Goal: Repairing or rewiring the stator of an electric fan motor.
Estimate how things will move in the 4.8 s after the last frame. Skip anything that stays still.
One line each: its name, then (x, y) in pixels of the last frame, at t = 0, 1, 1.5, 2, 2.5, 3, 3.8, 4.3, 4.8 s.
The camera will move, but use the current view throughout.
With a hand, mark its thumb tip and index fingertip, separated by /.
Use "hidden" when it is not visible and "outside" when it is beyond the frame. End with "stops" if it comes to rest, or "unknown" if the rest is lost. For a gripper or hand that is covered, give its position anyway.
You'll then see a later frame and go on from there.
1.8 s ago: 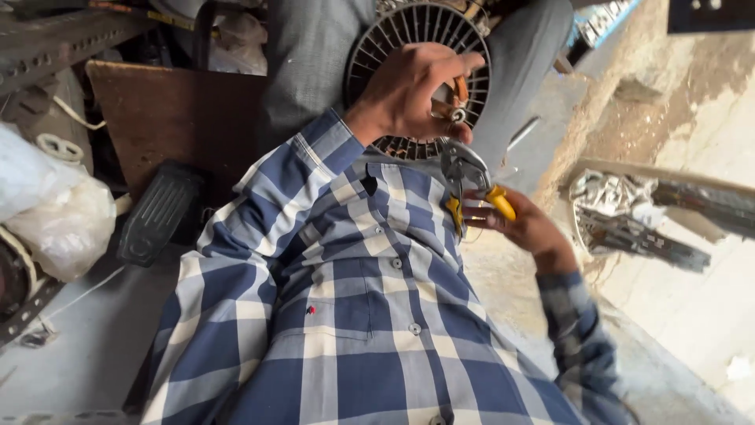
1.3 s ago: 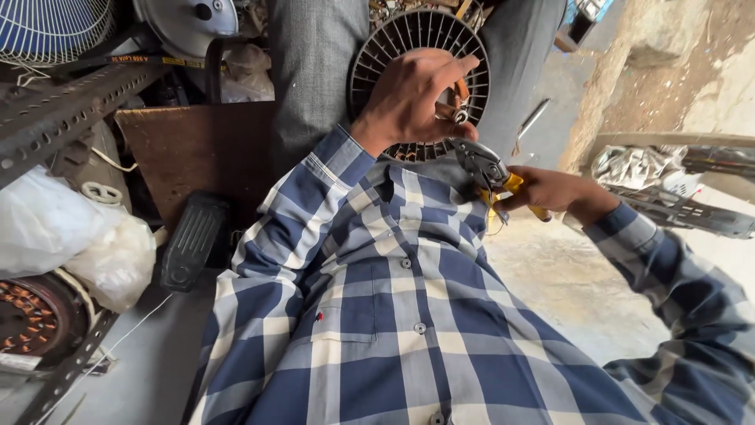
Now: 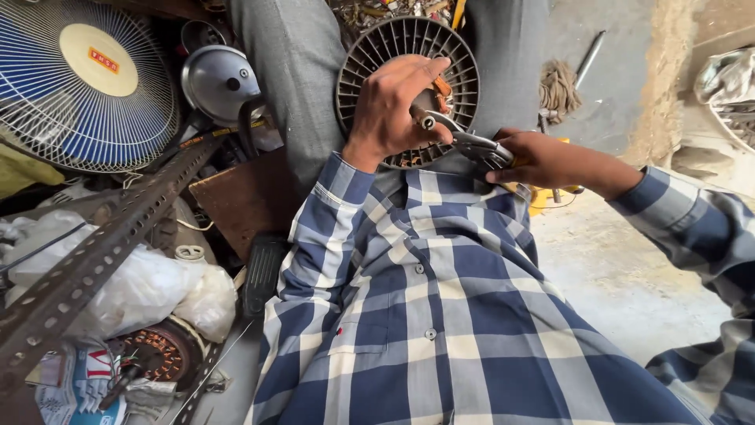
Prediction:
copper-wound fan stator with shaft: (425, 109) (415, 103) (414, 108) (435, 97) (435, 144) (439, 167) (444, 157) (442, 165) (439, 159)
yellow-handled metal snips: (490, 151) (538, 112) hidden hidden hidden hidden hidden hidden hidden
left hand: (448, 137)/(442, 63) (451, 156)/(410, 80) (448, 137)/(440, 128) (469, 131)/(426, 56) (365, 97)/(437, 95) (376, 140)/(439, 123) (379, 126)/(442, 119) (378, 136)/(443, 122) (394, 103)/(458, 116)
right hand: (487, 182)/(493, 167) (528, 150)/(533, 152) unknown

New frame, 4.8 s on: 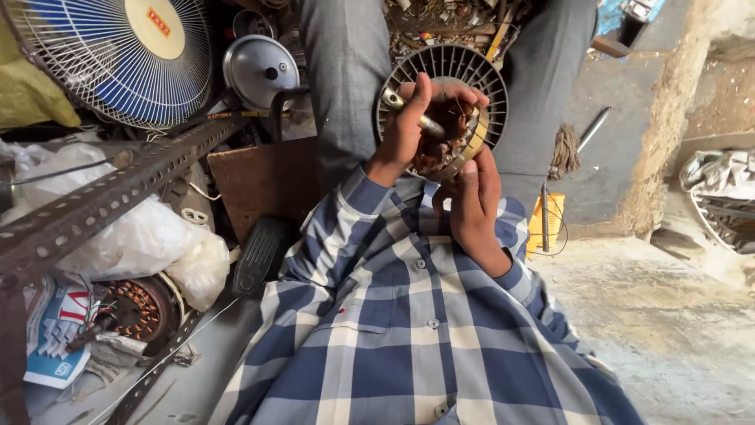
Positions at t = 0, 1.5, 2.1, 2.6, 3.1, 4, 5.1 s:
copper-wound fan stator with shaft: (448, 136) (438, 108) (439, 108) (445, 113) (441, 113) (440, 109) (348, 47)
thin blue-handled screwdriver: hidden (561, 157) (503, 146) (472, 142) (473, 153) (489, 151) (530, 216)
copper wire bundle: hidden hidden hidden hidden hidden (434, 140) (510, 161)
left hand: (421, 75)/(472, 103) (423, 35)/(475, 87) (424, 35)/(472, 82) (429, 42)/(476, 85) (429, 41)/(476, 87) (438, 34)/(473, 84) outside/(363, 14)
right hand: (474, 161)/(457, 139) (624, 142)/(694, 150) (555, 174)/(535, 153) (478, 147)/(480, 119) (477, 182)/(479, 152) (526, 173)/(522, 149) (511, 150)/(504, 158)

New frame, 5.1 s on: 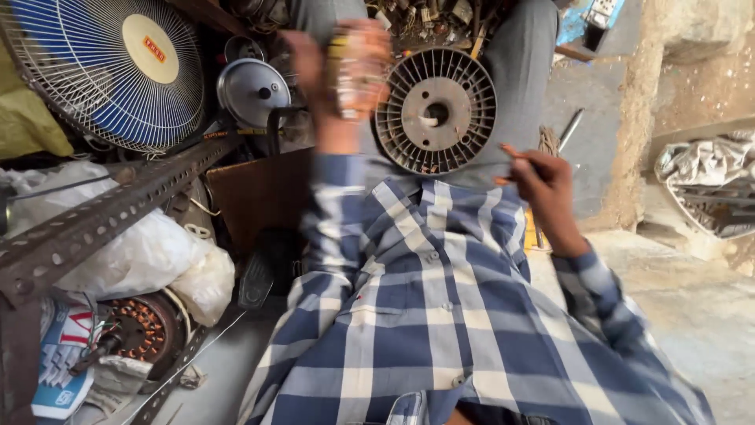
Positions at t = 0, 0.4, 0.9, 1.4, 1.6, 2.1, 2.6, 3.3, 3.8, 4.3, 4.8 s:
copper-wound fan stator with shaft: (352, 71) (443, 113) (442, 125) stops
thin blue-handled screwdriver: (537, 213) (543, 171) (514, 160) (502, 149) (531, 150) (541, 157) hidden hidden hidden (541, 170) (518, 162)
copper wire bundle: (511, 163) (506, 115) (487, 99) (473, 89) (515, 86) (519, 94) (472, 103) (476, 107) (483, 110) (485, 112) (472, 120)
left hand: (295, 29)/(365, 40) (442, 79)/(451, 79) (472, 160)/(435, 96) (415, 107)/(405, 92) (384, 72)/(380, 58) (412, 45)/(409, 47) (464, 93)/(462, 79) (462, 96)/(459, 86) (473, 116)/(480, 105) (467, 105)/(472, 103) (471, 133)/(468, 120)
right hand: (510, 152)/(505, 161) (516, 109)/(513, 124) (500, 93)/(486, 108) (488, 92)/(472, 90) (529, 85)/(514, 94) (528, 96)/(516, 102) (469, 110)/(475, 105) (502, 112)/(501, 72) (482, 116)/(489, 113) (480, 143)/(530, 74) (484, 108)/(485, 136)

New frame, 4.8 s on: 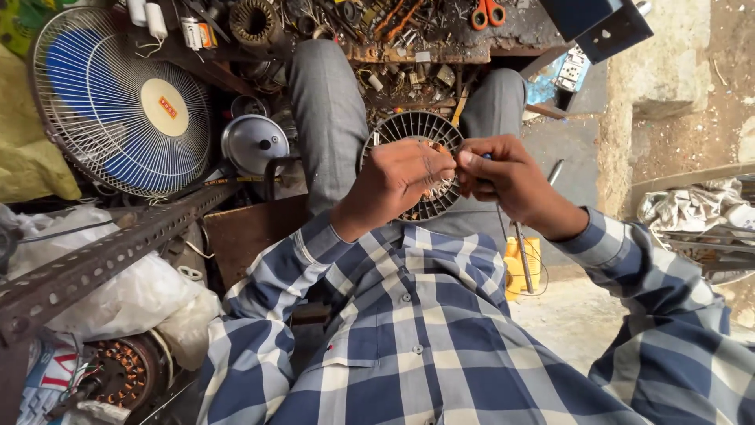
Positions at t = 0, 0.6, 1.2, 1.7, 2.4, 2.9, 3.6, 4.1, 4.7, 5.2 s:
thin blue-handled screwdriver: (497, 203) (499, 224) hidden hidden hidden hidden hidden hidden hidden hidden
copper wire bundle: (455, 163) (457, 171) (441, 154) (453, 186) (449, 207) (432, 206) (428, 208) (444, 210) (416, 195) (417, 144)
left hand: (453, 174)/(451, 163) (444, 169)/(448, 177) (438, 168)/(434, 161) (443, 184)/(437, 182) (435, 203)/(427, 220) (421, 202)/(414, 195) (418, 211)/(414, 223) (428, 209)/(423, 214) (406, 201)/(399, 201) (406, 135)/(404, 134)
right hand: (467, 154)/(468, 178) (455, 173)/(456, 167) (451, 164)/(444, 155) (455, 182)/(461, 177) (455, 213)/(465, 200) (450, 197)/(466, 227) (440, 216)/(451, 205) (460, 234)/(475, 166) (431, 209)/(436, 188) (450, 151)/(447, 150)

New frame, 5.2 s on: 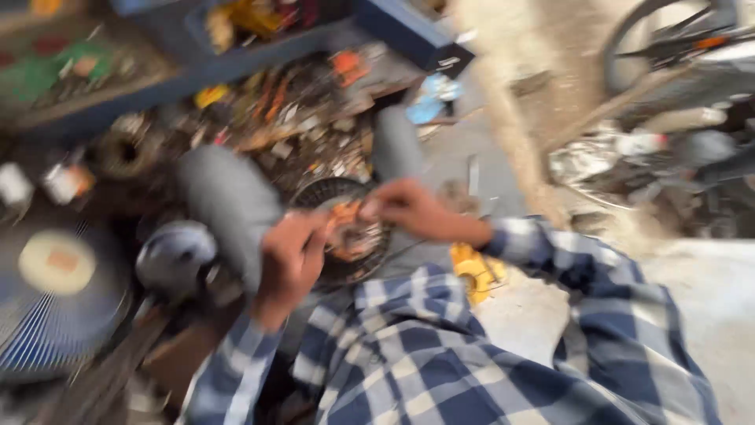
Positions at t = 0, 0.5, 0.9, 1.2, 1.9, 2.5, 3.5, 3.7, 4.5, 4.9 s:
thin blue-handled screwdriver: hidden (381, 100) (380, 87) (367, 80) (363, 81) (363, 81) (363, 81) hidden hidden hidden
copper wire bundle: (344, 214) (287, 102) (286, 93) (289, 96) (291, 92) (287, 86) (395, 113) (391, 143) (368, 292) (357, 269)
twisted copper wire bundle: (262, 97) (262, 97) (262, 97) (262, 97) (262, 97) (262, 97) (384, 111) hidden hidden hidden
twisted copper wire bundle: (277, 99) (277, 99) (277, 99) (277, 99) (277, 99) (277, 99) (400, 110) hidden hidden hidden
left hand: (327, 217)/(328, 214) (279, 113)/(279, 117) (279, 104)/(276, 101) (289, 119)/(280, 98) (295, 115)/(282, 102) (286, 110)/(277, 97) (329, 151)/(327, 142) (391, 204)/(415, 190) (367, 304)/(362, 295) (367, 284)/(361, 270)
right hand: (377, 205)/(375, 203) (386, 80)/(379, 79) (368, 75)/(370, 69) (356, 70)/(354, 61) (361, 67)/(363, 72) (358, 61)/(361, 67) (378, 135)/(382, 122) (407, 215)/(386, 192) (385, 315)/(356, 278) (362, 244)/(351, 256)

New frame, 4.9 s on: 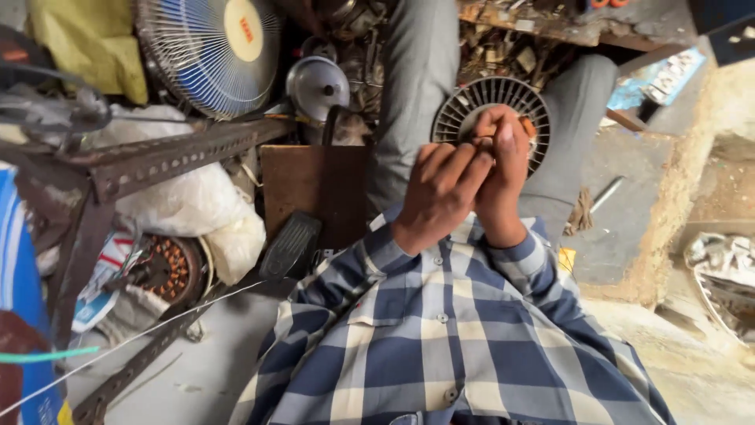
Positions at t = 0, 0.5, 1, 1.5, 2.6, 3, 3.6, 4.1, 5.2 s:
copper wire bundle: (484, 145) (489, 145) (482, 149) (499, 152) (478, 158) (469, 165) (410, 102) (366, 54) outside
left hand: (482, 165)/(490, 146) (477, 147)/(484, 127) (491, 195)/(469, 141) (459, 194)/(447, 165) (461, 148)/(483, 138) (460, 141)/(480, 141) (469, 165)/(473, 187) (361, 36)/(368, 64) outside
right hand: (510, 121)/(480, 134) (549, 116)/(481, 106) (496, 113)/(489, 111) (551, 105)/(513, 150) (475, 179)/(487, 131) (467, 176)/(481, 138) (469, 194)/(476, 176) (463, 218)/(502, 163) (561, 134)/(556, 143)

